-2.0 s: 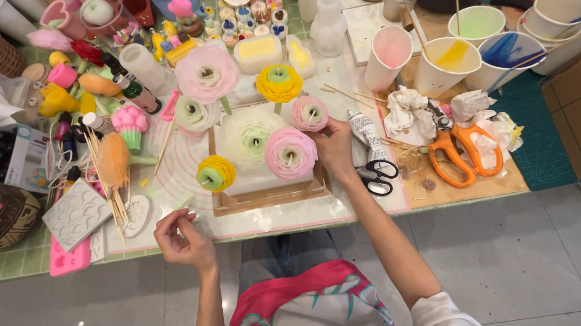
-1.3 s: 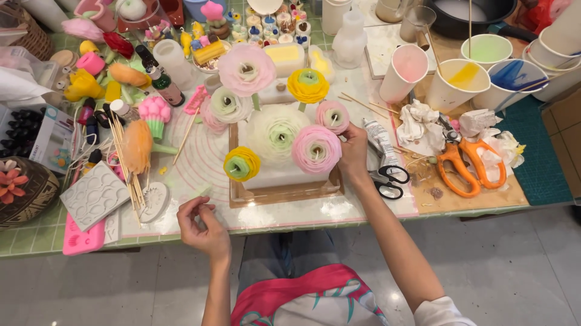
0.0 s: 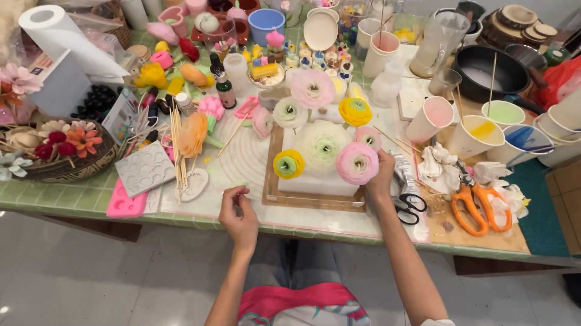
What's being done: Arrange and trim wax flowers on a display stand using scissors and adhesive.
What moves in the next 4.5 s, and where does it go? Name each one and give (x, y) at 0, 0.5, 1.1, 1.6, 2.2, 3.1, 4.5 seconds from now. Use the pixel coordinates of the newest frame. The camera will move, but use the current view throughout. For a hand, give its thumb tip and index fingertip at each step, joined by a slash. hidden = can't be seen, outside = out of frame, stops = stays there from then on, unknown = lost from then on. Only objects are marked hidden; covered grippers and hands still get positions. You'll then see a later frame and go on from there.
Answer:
small pink wax flower with pale green center: (368, 139) (368, 140) (368, 141) (370, 141) (369, 142) (358, 140) (379, 142)
left hand: (241, 195)/(243, 188) (244, 196)/(246, 188) (244, 197)/(246, 189) (250, 192)/(248, 184) (268, 182)/(267, 168) (270, 172)/(268, 167) (366, 152)/(382, 139)
right hand: (356, 157)/(358, 150) (357, 159)/(360, 151) (356, 158)/(360, 151) (361, 160)/(366, 162) (358, 159)/(361, 159) (355, 153)/(356, 146) (376, 157)/(377, 146)

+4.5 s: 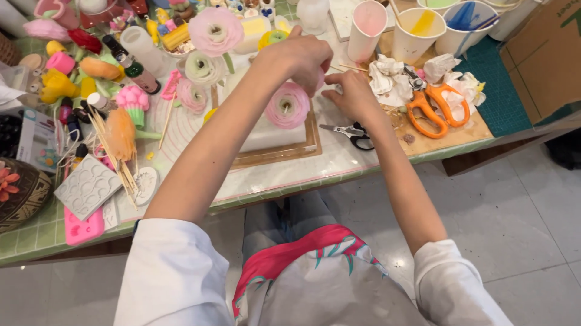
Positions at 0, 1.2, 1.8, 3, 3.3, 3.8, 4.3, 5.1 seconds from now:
small pink wax flower with pale green center: (317, 80) (312, 78) (311, 80) (295, 50) (292, 52) (282, 45) (285, 45) (282, 48)
short wooden stick: hidden (355, 62) hidden (309, 87) (297, 83) (288, 108) (275, 145) (275, 145)
left hand: (306, 96)/(319, 75) (302, 86)/(316, 71) (298, 87)/(321, 48) (294, 71)/(307, 9) (293, 71)/(303, 13) (288, 66)/(287, 15) (293, 64)/(286, 9) (169, 57)/(130, 25)
right hand: (323, 97)/(321, 84) (341, 35)/(341, 35) (321, 77)/(320, 76) (312, 87)/(310, 84) (311, 87)/(310, 85) (312, 86)/(309, 83) (302, 66)/(301, 53) (280, 73)/(275, 56)

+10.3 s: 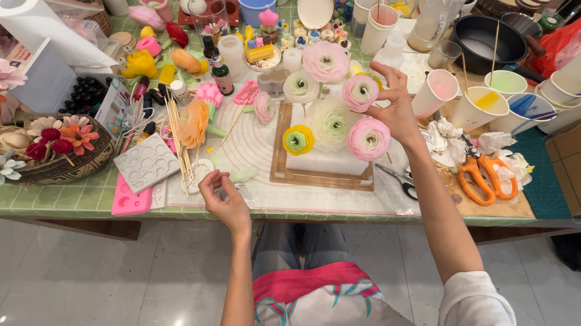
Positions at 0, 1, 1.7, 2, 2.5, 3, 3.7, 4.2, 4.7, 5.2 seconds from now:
small pink wax flower with pale green center: (360, 92) (381, 52) (388, 99) (375, 96) (386, 96) (389, 97) (426, 119) (418, 115) (363, 110) (250, 190)
left hand: (225, 177)/(218, 173) (223, 178)/(216, 173) (360, 133)/(329, 77) (383, 138)/(353, 71) (379, 122)/(364, 79) (376, 119)/(376, 105) (411, 143)/(419, 130) (401, 142)/(412, 121) (342, 141)/(348, 125) (259, 218)/(237, 161)
right hand: (357, 112)/(355, 96) (370, 77)/(374, 63) (372, 119)/(375, 103) (366, 120)/(367, 100) (371, 120)/(371, 105) (375, 119)/(375, 105) (414, 134)/(413, 126) (410, 129)/(409, 123) (352, 125)/(355, 110) (263, 204)/(259, 191)

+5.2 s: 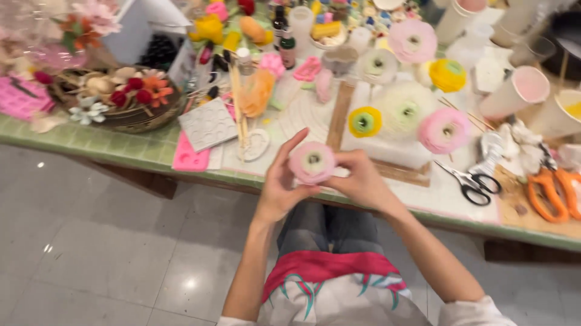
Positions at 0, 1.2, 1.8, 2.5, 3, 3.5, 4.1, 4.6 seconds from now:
small pink wax flower with pale green center: (312, 163) (347, 88) (350, 88) (350, 88) (347, 87) hidden hidden (387, 75)
left hand: (323, 191)/(306, 132) (352, 103)/(346, 74) (358, 103)/(349, 73) (357, 102)/(348, 73) (354, 100)/(343, 71) (359, 83)/(357, 52) (365, 77)/(377, 46) (372, 58)/(379, 55)
right hand: (320, 179)/(317, 167) (435, 157)/(424, 164) stops

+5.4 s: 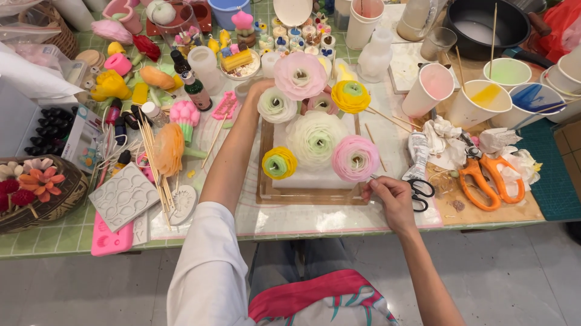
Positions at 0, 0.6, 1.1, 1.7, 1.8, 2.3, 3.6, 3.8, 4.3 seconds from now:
small pink wax flower with pale green center: (321, 104) (318, 105) (317, 102) (317, 102) (317, 102) (309, 104) (303, 123) (305, 124) hidden
short wooden stick: (375, 148) (375, 148) (375, 148) (375, 148) (375, 148) (375, 148) (312, 88) (302, 79) (345, 84)
left hand: (302, 105)/(310, 100) (296, 86)/(304, 85) (289, 85)/(296, 84) (290, 91)/(297, 86) (291, 91)/(298, 87) (302, 99)/(310, 98) (266, 108)/(272, 107) (266, 110)/(272, 110) (281, 105)/(285, 82)
right hand: (374, 184)/(366, 190) (373, 185)/(366, 191) (373, 185)/(366, 191) (373, 186)/(366, 192) (373, 187)/(366, 192) (382, 149)/(381, 146) (307, 105)/(305, 99) (308, 103)/(306, 95) (346, 104)/(350, 97)

